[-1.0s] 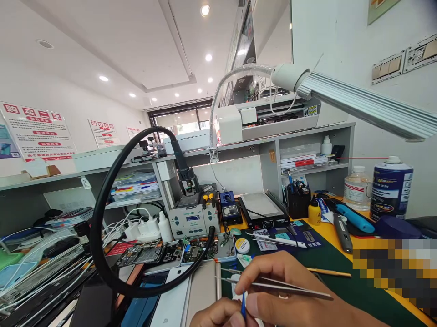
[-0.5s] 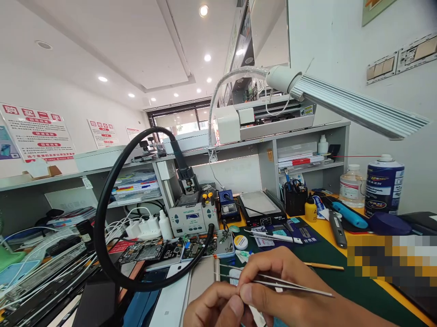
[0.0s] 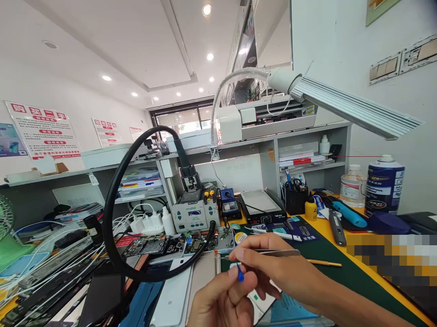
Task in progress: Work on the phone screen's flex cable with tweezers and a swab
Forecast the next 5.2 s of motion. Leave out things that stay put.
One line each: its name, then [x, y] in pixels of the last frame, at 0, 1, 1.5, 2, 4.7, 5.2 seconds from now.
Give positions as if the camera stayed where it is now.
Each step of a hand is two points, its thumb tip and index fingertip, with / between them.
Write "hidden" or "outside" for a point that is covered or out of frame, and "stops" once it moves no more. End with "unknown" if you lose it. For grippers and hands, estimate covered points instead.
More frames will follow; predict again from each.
long metal tweezers: [266, 253] [303, 254] [344, 230] [357, 262] [321, 248] [321, 248]
small blue tab: [240, 273] [226, 266] [220, 263] hidden [255, 262] [257, 250]
left hand: [240, 270]/[249, 272] [225, 257]/[231, 274] [219, 255]/[221, 262] unknown
right hand: [232, 246]/[233, 263] [263, 247]/[257, 246] [305, 224]/[299, 230] [336, 261]/[327, 250] [262, 255]/[263, 270] [256, 262]/[259, 264]

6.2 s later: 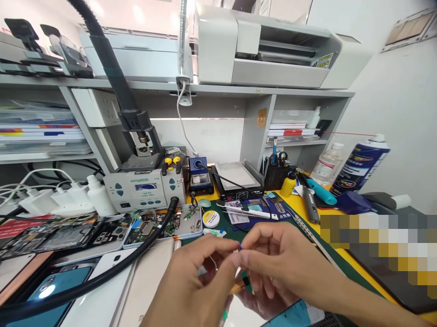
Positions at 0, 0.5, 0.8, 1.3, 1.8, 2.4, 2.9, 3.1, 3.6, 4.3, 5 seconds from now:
small blue tab: [240, 247] [233, 240] [228, 242] [226, 240] [222, 243] [218, 247] [232, 250] [231, 250] [231, 254] [228, 257] [235, 255]
left hand: [242, 254]/[245, 256] [228, 229]/[230, 244] [225, 233]/[235, 247] [223, 232]/[234, 234] [221, 252]/[223, 268] [223, 246]/[219, 260] [242, 252]/[237, 267] [240, 253]/[234, 269] [237, 253]/[232, 273] [236, 255]/[231, 271] [244, 255]/[237, 265]
right hand: [235, 261]/[243, 261] [249, 239]/[241, 235] [250, 258]/[240, 254] [247, 260]/[237, 260] [259, 235]/[249, 242] [264, 228]/[257, 234] [249, 268]/[239, 207] [251, 258]/[240, 211] [249, 260]/[238, 214] [253, 283]/[237, 214] [243, 237]/[234, 232]

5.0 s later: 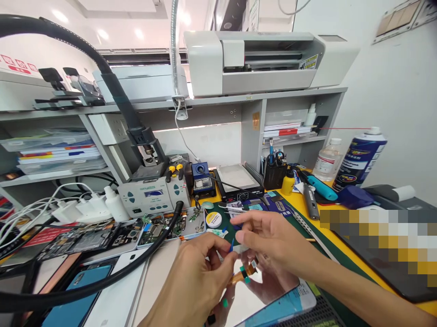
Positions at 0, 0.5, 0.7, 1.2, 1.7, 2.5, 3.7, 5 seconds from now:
long metal tweezers: [315, 237] [315, 237] [315, 237] [315, 237] [315, 237] [315, 237] [315, 237] [293, 230]
small blue tab: [231, 249] [224, 245] [226, 247] [206, 227] [200, 232] [233, 238] [207, 222] [200, 229]
left hand: [238, 248]/[233, 258] [231, 246]/[225, 260] [232, 247]/[226, 260] [207, 230]/[207, 232] [202, 228]/[201, 234] [230, 234]/[244, 256] [207, 219]/[211, 227] [195, 223]/[205, 233]
right hand: [236, 233]/[230, 229] [244, 262]/[232, 206] [235, 246]/[227, 225] [236, 240]/[234, 251] [235, 236]/[234, 250] [233, 230]/[236, 248] [294, 229]/[295, 227] [257, 237]/[242, 217]

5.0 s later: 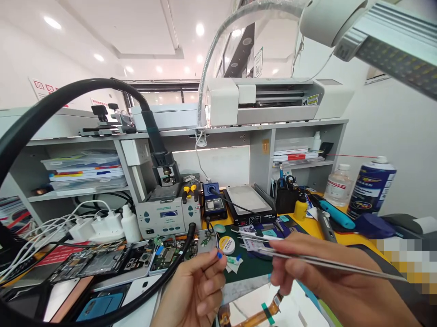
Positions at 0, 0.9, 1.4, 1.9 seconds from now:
long metal tweezers: [321, 263] [292, 293] stops
small blue tab: [220, 255] [229, 256] [232, 259] [233, 259]
left hand: [213, 249]/[226, 261] [222, 250]/[233, 256] [225, 252]/[232, 256] [224, 252]/[235, 259]
right hand: [286, 269]/[269, 247] [261, 307]/[248, 272] unknown

